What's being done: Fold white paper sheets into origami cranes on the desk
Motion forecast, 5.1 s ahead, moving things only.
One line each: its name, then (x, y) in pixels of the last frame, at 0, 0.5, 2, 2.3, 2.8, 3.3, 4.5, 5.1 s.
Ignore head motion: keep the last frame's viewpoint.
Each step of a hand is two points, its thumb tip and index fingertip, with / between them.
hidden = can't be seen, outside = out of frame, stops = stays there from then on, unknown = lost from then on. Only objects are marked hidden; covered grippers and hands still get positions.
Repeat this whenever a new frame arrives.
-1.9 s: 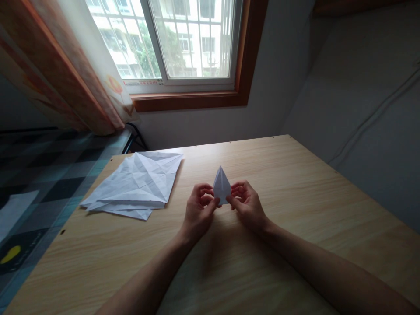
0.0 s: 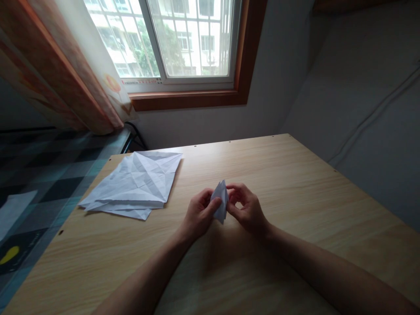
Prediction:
white origami crane: (220, 200) (221, 204) (217, 205) (217, 206) (221, 206) (223, 196) (221, 194) (225, 178)
left hand: (222, 199)/(221, 200) (225, 200)/(217, 206) (223, 199)/(221, 204) (224, 199)/(216, 201) (223, 198)/(217, 204) (217, 198)/(211, 202) (220, 201)/(219, 208) (199, 185)/(198, 190)
right hand: (224, 203)/(226, 189) (227, 199)/(231, 186) (224, 202)/(226, 197) (221, 199)/(223, 201) (225, 193)/(227, 194) (229, 193)/(233, 197) (226, 199)/(229, 203) (253, 169)/(255, 172)

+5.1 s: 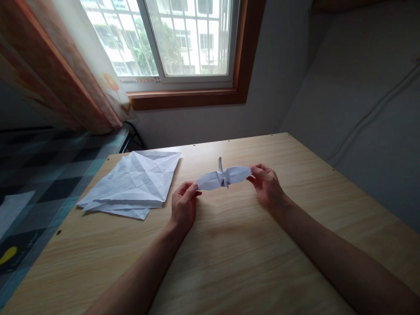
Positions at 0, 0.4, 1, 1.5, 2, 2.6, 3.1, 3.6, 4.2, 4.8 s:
white origami crane: (223, 178) (223, 178) (235, 169) (267, 154) stops
creased white paper sheet: (139, 177) (139, 177) (139, 177) (139, 177) (139, 177) (139, 177) (143, 175) (199, 168) (224, 215) (224, 220)
left hand: (198, 184)/(197, 189) (195, 183)/(194, 188) (196, 181)/(194, 184) (197, 182)/(196, 184) (198, 183)/(197, 185) (181, 183)/(167, 172) (166, 185)/(163, 189) (204, 198)/(207, 203) (194, 196)/(201, 196) (223, 227)/(216, 191)
right hand: (251, 168)/(253, 171) (251, 169)/(254, 173) (254, 164)/(259, 168) (282, 160)/(285, 161) (283, 161)/(286, 160) (277, 163)/(280, 161) (269, 167)/(267, 166) (271, 166)/(270, 164) (246, 181)/(244, 176) (229, 245)/(226, 195)

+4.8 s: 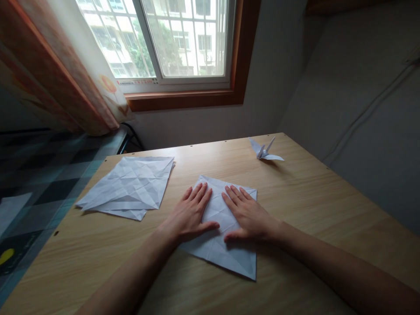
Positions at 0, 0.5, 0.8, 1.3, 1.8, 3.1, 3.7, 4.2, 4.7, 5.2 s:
creased white paper sheet: (219, 219) (221, 222) (220, 221) (217, 210) (213, 210) (216, 204) (215, 205) (219, 204) (217, 204) (214, 201)
left hand: (219, 226)/(213, 191) (196, 239)/(200, 200) (185, 263)/(195, 208) (193, 259)/(197, 212) (191, 272)/(200, 214) (184, 213)/(177, 186) (216, 217)/(214, 193) (214, 219)/(207, 192) (212, 221)/(204, 192) (228, 224)/(225, 215)
right hand: (224, 244)/(222, 195) (256, 234)/(249, 195) (263, 211)/(259, 188) (251, 255)/(238, 226) (260, 234)/(253, 233) (244, 208)/(245, 189) (218, 232)/(214, 196) (235, 232)/(238, 192) unknown

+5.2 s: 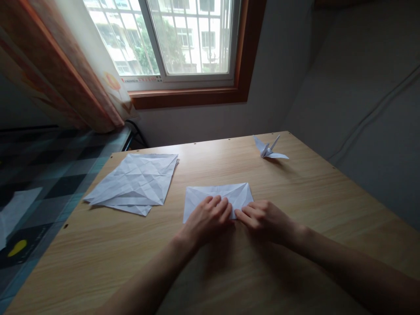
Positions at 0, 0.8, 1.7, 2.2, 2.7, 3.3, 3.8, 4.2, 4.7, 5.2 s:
creased white paper sheet: (218, 198) (214, 189) (214, 192) (209, 187) (208, 189) (206, 189) (215, 182) (215, 184) (216, 201) (218, 197)
left hand: (231, 221)/(229, 213) (208, 197)/(209, 202) (220, 213)/(216, 217) (214, 206)/(216, 201) (226, 216)/(222, 190) (217, 206)/(221, 200) (206, 189)/(211, 188) (206, 181)/(200, 182) (204, 192)/(199, 168) (214, 203)/(217, 188)
right hand: (245, 216)/(242, 221) (239, 184)/(237, 180) (246, 204)/(243, 206) (230, 189)/(226, 182) (236, 208)/(229, 185) (249, 188)/(246, 183) (248, 195)/(252, 171) (239, 202)/(226, 199) (237, 214)/(231, 214) (234, 198)/(227, 189)

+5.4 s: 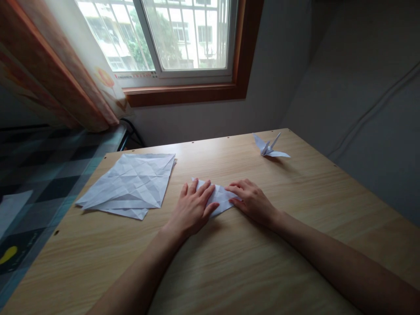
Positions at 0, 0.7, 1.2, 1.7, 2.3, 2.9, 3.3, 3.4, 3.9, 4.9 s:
creased white paper sheet: (220, 198) (223, 198) (217, 193) (220, 185) (229, 186) (219, 194) (222, 193) (224, 195) (228, 199) (223, 205)
left hand: (215, 202)/(216, 186) (222, 216)/(224, 194) (215, 212)/(223, 203) (207, 189)/(207, 183) (195, 179)/(189, 200) (237, 220)/(218, 176) (234, 216)/(216, 175) (233, 215)/(216, 176) (230, 215)/(222, 180) (225, 219)/(224, 198)
right hand: (231, 199)/(225, 190) (251, 198)/(250, 202) (247, 201)/(246, 195) (250, 205)/(240, 171) (228, 186)/(236, 196) (219, 206)/(219, 188) (222, 206)/(219, 186) (225, 202)/(221, 187) (230, 192)/(231, 192) (222, 214)/(220, 186)

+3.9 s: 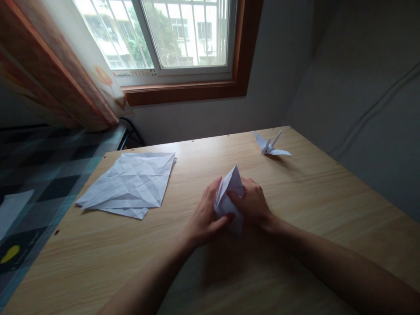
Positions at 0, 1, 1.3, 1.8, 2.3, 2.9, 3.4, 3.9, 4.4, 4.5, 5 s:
creased white paper sheet: (228, 198) (223, 204) (225, 206) (228, 205) (226, 194) (226, 195) (225, 196) (227, 195) (229, 197) (230, 197) (231, 200)
left hand: (230, 214)/(222, 179) (225, 218)/(224, 197) (228, 226)/(225, 188) (228, 225)/(219, 187) (232, 230)/(224, 201) (227, 215)/(221, 211) (216, 199)/(213, 201) (219, 208)/(225, 206) (224, 208)/(222, 196) (224, 208)/(223, 193) (222, 211)/(227, 193)
right hand: (230, 191)/(232, 191) (222, 213)/(220, 185) (228, 223)/(226, 188) (240, 232)/(239, 193) (238, 209)/(239, 215) (239, 205)/(241, 210) (241, 201)/(232, 200) (248, 208)/(245, 212) (241, 226)/(239, 233) (235, 234)/(231, 236) (256, 204)/(235, 191)

